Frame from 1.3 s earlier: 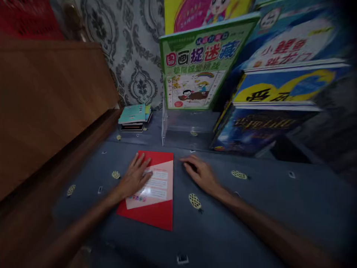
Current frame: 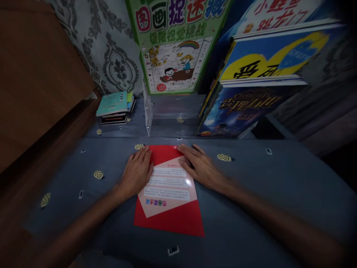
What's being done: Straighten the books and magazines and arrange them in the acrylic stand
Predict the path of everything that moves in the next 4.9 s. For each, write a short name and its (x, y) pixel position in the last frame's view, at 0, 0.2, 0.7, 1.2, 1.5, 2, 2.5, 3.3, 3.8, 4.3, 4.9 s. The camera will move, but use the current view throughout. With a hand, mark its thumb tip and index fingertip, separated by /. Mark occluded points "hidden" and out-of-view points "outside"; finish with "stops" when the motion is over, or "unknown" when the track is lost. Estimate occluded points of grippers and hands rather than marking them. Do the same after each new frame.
red picture puzzle book: (168, 187) (168, 186) (153, 184) (140, 175) (140, 175) (141, 174) (139, 172) (139, 177) (141, 170) (141, 170) (138, 174)
left hand: (150, 163)/(152, 152) (150, 162)/(152, 151) (155, 153)/(158, 148) (158, 154)/(162, 145) (157, 152)/(162, 146) (158, 154)/(164, 147) (160, 159)/(166, 150) (167, 188)/(178, 183) (144, 174)/(146, 162) (103, 170)/(113, 160) (103, 171)/(110, 160)
right hand: (181, 159)/(174, 148) (181, 159)/(174, 149) (181, 171)/(175, 162) (178, 200)/(172, 192) (178, 199)/(172, 195) (180, 192)/(175, 194) (181, 191)/(174, 194) (182, 183)/(170, 175) (152, 152)/(148, 145) (152, 153)/(147, 148) (107, 206)/(102, 201)

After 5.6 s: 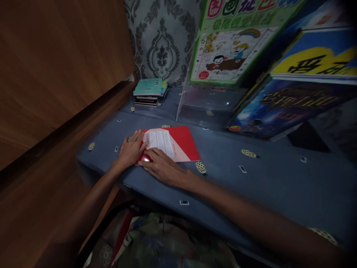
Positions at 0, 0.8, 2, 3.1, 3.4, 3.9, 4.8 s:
red picture puzzle book: (166, 144) (167, 143) (166, 144) (174, 148) stops
left hand: (146, 142)/(145, 133) (167, 151)/(167, 141) (149, 168)/(145, 158) (157, 136)/(159, 137) (158, 135)/(161, 134) stops
right hand: (143, 166)/(137, 164) (197, 167)/(189, 160) (188, 178)/(183, 168) (191, 157)/(184, 152) (181, 139)/(176, 134) (184, 134)/(182, 126) (186, 135)/(183, 127)

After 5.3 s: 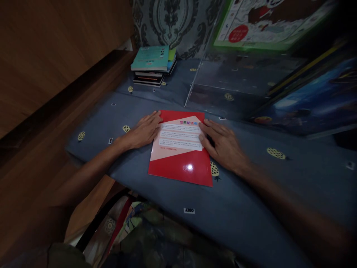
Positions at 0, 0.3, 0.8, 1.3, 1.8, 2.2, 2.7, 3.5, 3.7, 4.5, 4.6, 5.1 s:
left hand: (163, 128)/(163, 123) (162, 128)/(163, 122) (162, 128)/(164, 122) (163, 128)/(164, 117) (167, 125)/(170, 113) (179, 130)/(186, 118) (194, 126)/(203, 119) (200, 127)/(209, 119) (199, 130)/(208, 123) (165, 123)/(173, 115) stops
right hand: (200, 136)/(196, 124) (202, 150)/(196, 134) (202, 175)/(201, 152) (198, 182)/(202, 152) (199, 183)/(201, 152) (199, 183)/(201, 153) (199, 183)/(201, 153) (199, 183)/(200, 155) (198, 182)/(200, 153) (199, 184)/(200, 154) (200, 182)/(200, 154) (195, 128)/(192, 117)

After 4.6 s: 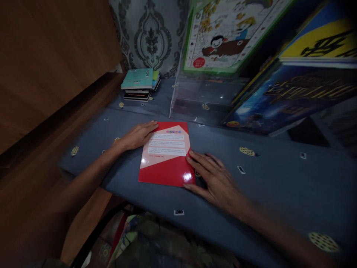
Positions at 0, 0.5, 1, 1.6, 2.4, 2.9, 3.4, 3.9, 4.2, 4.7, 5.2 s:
red picture puzzle book: (168, 150) (168, 153) (168, 154) (168, 150) (169, 152) (167, 152) (149, 181) (118, 185) (125, 169) (169, 162) (167, 159)
left hand: (153, 134)/(159, 126) (152, 134)/(158, 126) (165, 136)/(172, 128) (142, 168)/(152, 157) (197, 197)/(202, 179) (190, 136)/(193, 131) (178, 179)/(182, 167) (145, 188)/(160, 170) (138, 182)/(161, 157) (151, 124)/(144, 113) (152, 134)/(157, 129)
right hand: (185, 183)/(184, 159) (178, 136)/(176, 127) (179, 136)/(178, 126) (178, 136)/(176, 126) (182, 133)/(177, 125) (195, 122)/(188, 117) (180, 152)/(173, 151) (167, 178)/(157, 171) (162, 168)/(159, 160) (199, 115)/(197, 123) (194, 141)/(188, 137)

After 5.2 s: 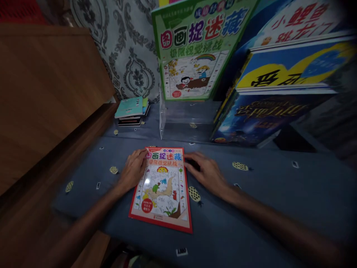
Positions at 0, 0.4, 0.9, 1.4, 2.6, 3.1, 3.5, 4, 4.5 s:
red picture puzzle book: (162, 185) (163, 184) (163, 182) (163, 180) (160, 178) (160, 182) (161, 185) (164, 192) (175, 174)
left hand: (145, 159)/(150, 153) (161, 157)/(169, 152) (176, 155)/(186, 151) (178, 188)/(192, 188) (143, 152)/(153, 151) (145, 157)/(153, 154) (142, 160)/(146, 152) (147, 163)/(148, 164) (154, 130)/(165, 142)
right hand: (185, 162)/(180, 158) (183, 176)/(176, 167) (186, 172)/(178, 161) (186, 161)/(179, 154) (132, 212)/(129, 204) (163, 228)/(151, 213) (181, 201)/(173, 185) (181, 197)/(174, 182) (192, 153)/(183, 144)

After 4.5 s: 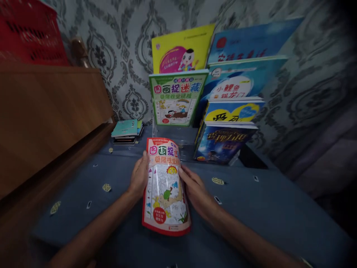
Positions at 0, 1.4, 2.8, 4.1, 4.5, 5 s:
red picture puzzle book: (165, 186) (152, 192) (153, 189) (149, 186) (149, 185) (151, 180)
left hand: (149, 149)/(157, 158) (155, 166)/(153, 166) (170, 200)/(169, 200) (144, 233)/(148, 200) (155, 221)/(158, 201) (156, 213)/(161, 207)
right hand: (178, 167)/(171, 161) (179, 185)/(179, 181) (197, 182)/(189, 174) (176, 175)/(168, 171) (173, 173)/(167, 167) (173, 186)/(162, 182)

